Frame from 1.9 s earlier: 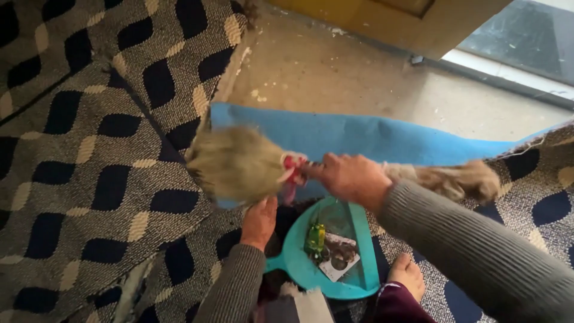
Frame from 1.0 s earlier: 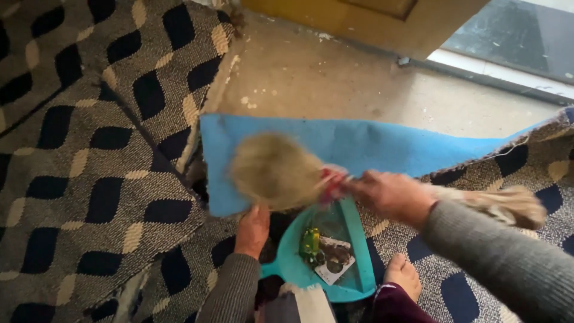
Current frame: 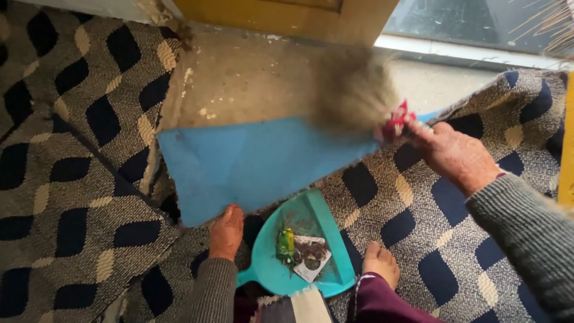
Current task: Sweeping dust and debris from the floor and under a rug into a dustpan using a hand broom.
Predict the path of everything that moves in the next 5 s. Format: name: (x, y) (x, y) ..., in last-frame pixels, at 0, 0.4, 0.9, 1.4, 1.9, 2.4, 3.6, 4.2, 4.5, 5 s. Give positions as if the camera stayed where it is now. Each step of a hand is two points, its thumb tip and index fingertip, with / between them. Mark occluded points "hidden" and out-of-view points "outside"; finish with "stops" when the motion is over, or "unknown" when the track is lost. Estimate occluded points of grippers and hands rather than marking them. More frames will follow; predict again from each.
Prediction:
straw hand broom: (404, 124) (334, 135) (327, 143) (292, 142) (288, 127) (346, 117) (431, 136) (389, 124) (335, 130) (327, 131)
patterned rug with blue underside: (345, 179) (365, 188) (379, 159) (368, 154) (368, 159) (378, 171) (371, 186) (373, 181) (376, 170) (389, 166)
left hand: (239, 216)/(239, 209) (242, 214)/(243, 203) (299, 184)/(285, 182) (315, 172)/(289, 163) (266, 181)/(258, 154) (311, 159)/(329, 136) (394, 158)/(412, 142) (365, 157)/(373, 138) (321, 173)/(320, 144) (316, 175)/(313, 147)
right hand: (417, 152)/(401, 126) (332, 139)/(329, 128) (332, 138)/(321, 136) (363, 122)/(367, 105) (411, 140)/(400, 146) (402, 165)/(399, 163) (398, 176)/(393, 171) (402, 174)/(398, 172) (407, 165)/(401, 160) (483, 111)/(494, 98)

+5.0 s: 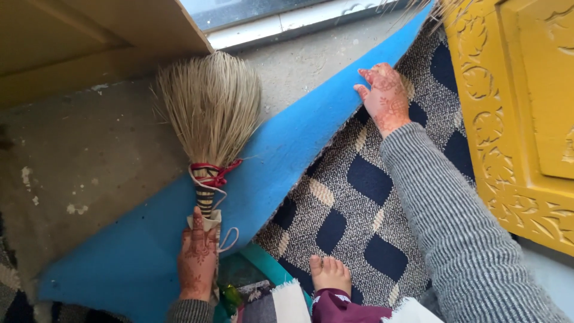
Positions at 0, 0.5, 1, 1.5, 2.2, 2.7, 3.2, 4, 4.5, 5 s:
straw hand broom: (206, 179) (207, 179) (207, 177) (207, 177) (213, 184) (278, 88) (125, 165) (87, 191) (113, 182) (145, 185)
patterned rug with blue underside: (287, 188) (282, 187) (283, 186) (284, 189) (286, 189) (299, 180) (285, 185) (278, 188) stops
left hand: (217, 234)/(196, 210) (218, 234)/(196, 211) (216, 232)/(196, 210) (216, 231)/(196, 209) (215, 239)/(196, 215) (256, 120)/(272, 99) (106, 217)/(118, 181) (73, 257)/(73, 205) (83, 208)/(89, 226) (105, 234)/(121, 199)
right hand: (357, 86)/(362, 66) (332, 84)/(329, 83) (368, 86)/(365, 93) (372, 104)/(366, 117) (335, 129)/(342, 140) (340, 133)/(344, 148) (340, 131)/(344, 146) (340, 129)/(346, 143) stops

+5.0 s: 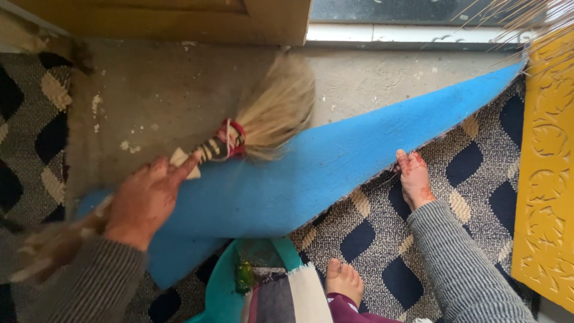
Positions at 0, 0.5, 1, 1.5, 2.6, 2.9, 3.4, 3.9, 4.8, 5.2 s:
straw hand broom: (218, 146) (142, 137) (370, 108) (170, 133) (169, 148) (139, 161) (126, 220) (169, 256) (355, 232) (357, 215)
teal plastic dustpan: (248, 269) (248, 269) (248, 269) (248, 269) (248, 269) (248, 269) (248, 269) (248, 269) (258, 275) (228, 277)
patterned rug with blue underside: (323, 188) (322, 187) (332, 188) (322, 184) (314, 190) (295, 194) (284, 223) stops
left hand: (172, 180)/(194, 152) (97, 196)/(100, 160) (339, 126)/(357, 112) (149, 190)/(146, 155) (147, 182)/(153, 168) (113, 212)/(118, 183) (116, 264)/(107, 237) (180, 315)/(139, 303) (206, 316)/(205, 291) outside/(166, 307)
right hand: (401, 150)/(402, 163) (399, 151)/(402, 165) (397, 150)/(397, 163) (396, 147)/(397, 161) (395, 143)/(395, 155) (386, 138)/(385, 148) (299, 208)/(310, 206) (238, 293)/(237, 267) (326, 257)/(325, 250) (330, 241)/(332, 229)

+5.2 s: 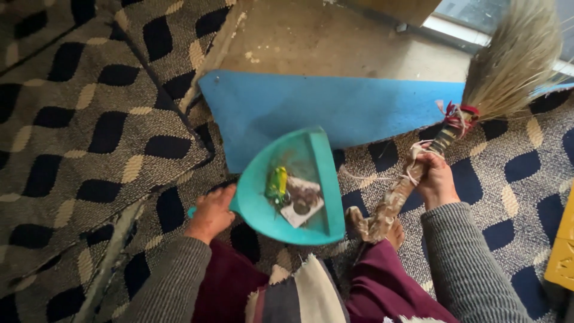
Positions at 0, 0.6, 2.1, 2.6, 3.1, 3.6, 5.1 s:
straw hand broom: (450, 132) (406, 107) (404, 124) (400, 122) (402, 119) (401, 122) (402, 130)
teal plastic dustpan: (289, 188) (275, 123) (313, 122) stops
patterned rug with blue underside: (363, 148) (363, 148) (371, 161) (364, 148) (367, 155) (372, 157) (363, 173)
left hand: (230, 214)/(236, 186) (235, 179)/(222, 157) (247, 150)/(241, 147) (264, 110)/(266, 109) (219, 104)/(206, 92) (213, 97)/(213, 102) (226, 191)/(225, 176)
right hand: (414, 155)/(419, 146) (375, 136)/(384, 125) (373, 157)/(383, 149) (372, 155)/(383, 147) (372, 155)/(381, 145) (372, 158)/(383, 147) (382, 169)/(388, 158)

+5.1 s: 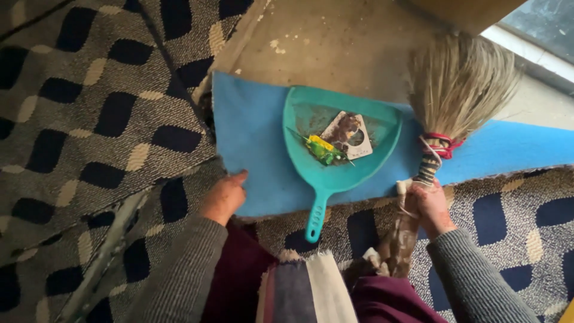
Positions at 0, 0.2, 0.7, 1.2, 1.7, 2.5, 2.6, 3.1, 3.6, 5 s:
straw hand broom: (435, 153) (440, 165) (446, 182) (446, 200) (448, 204) (382, 82) (389, 66) (380, 28) (365, 3) outside
teal plastic dustpan: (339, 142) (339, 142) (339, 142) (339, 158) (332, 154) (227, 112) (223, 108) (258, 87) (290, 55) (292, 56)
patterned rug with blue underside: (381, 188) (386, 200) (382, 201) (368, 186) stops
left hand: (235, 190)/(235, 173) (253, 205)/(258, 196) (254, 210)/(260, 192) (326, 240)/(316, 214) (309, 221)/(299, 209) (218, 195)/(211, 183) (214, 192)/(209, 180) (234, 167)/(224, 152) (259, 116)/(255, 114) (253, 114)/(246, 114)
right hand: (404, 191)/(413, 180) (407, 197)/(423, 185) (449, 201)/(436, 209) (418, 239)/(435, 235) (422, 241)/(443, 236) (392, 104)/(382, 79) (398, 95)/(390, 69) (391, 72)/(391, 32) (380, 36)/(375, 9) (375, 10)/outside

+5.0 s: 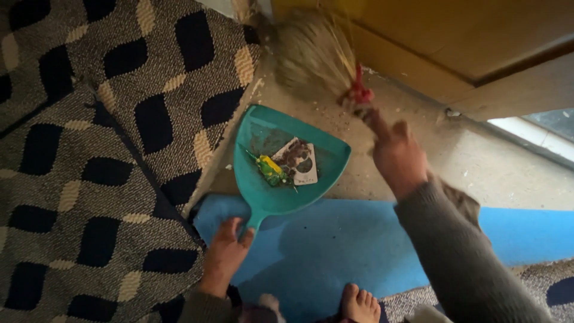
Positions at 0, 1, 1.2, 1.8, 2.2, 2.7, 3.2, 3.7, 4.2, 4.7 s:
straw hand broom: (363, 108) (364, 108) (333, 94) (339, 91) (395, 144) (414, 159) (396, 169) (383, 136) (380, 132) (389, 137)
teal plastic dustpan: (287, 161) (286, 163) (285, 163) (286, 161) (285, 162) (273, 161) stops
left hand: (251, 230)/(242, 221) (245, 228)/(233, 213) (247, 227)/(235, 213) (253, 228)/(241, 213) (264, 223)/(247, 195) (241, 213)/(226, 175) stops
right hand: (377, 134)/(365, 112) (377, 133)/(369, 108) (356, 121)/(346, 100) (360, 106)/(347, 84) (423, 189)/(409, 163) (425, 204)/(413, 174) (398, 222)/(393, 190) (393, 179)/(391, 138) (398, 180)/(389, 151) (395, 182)/(384, 160)

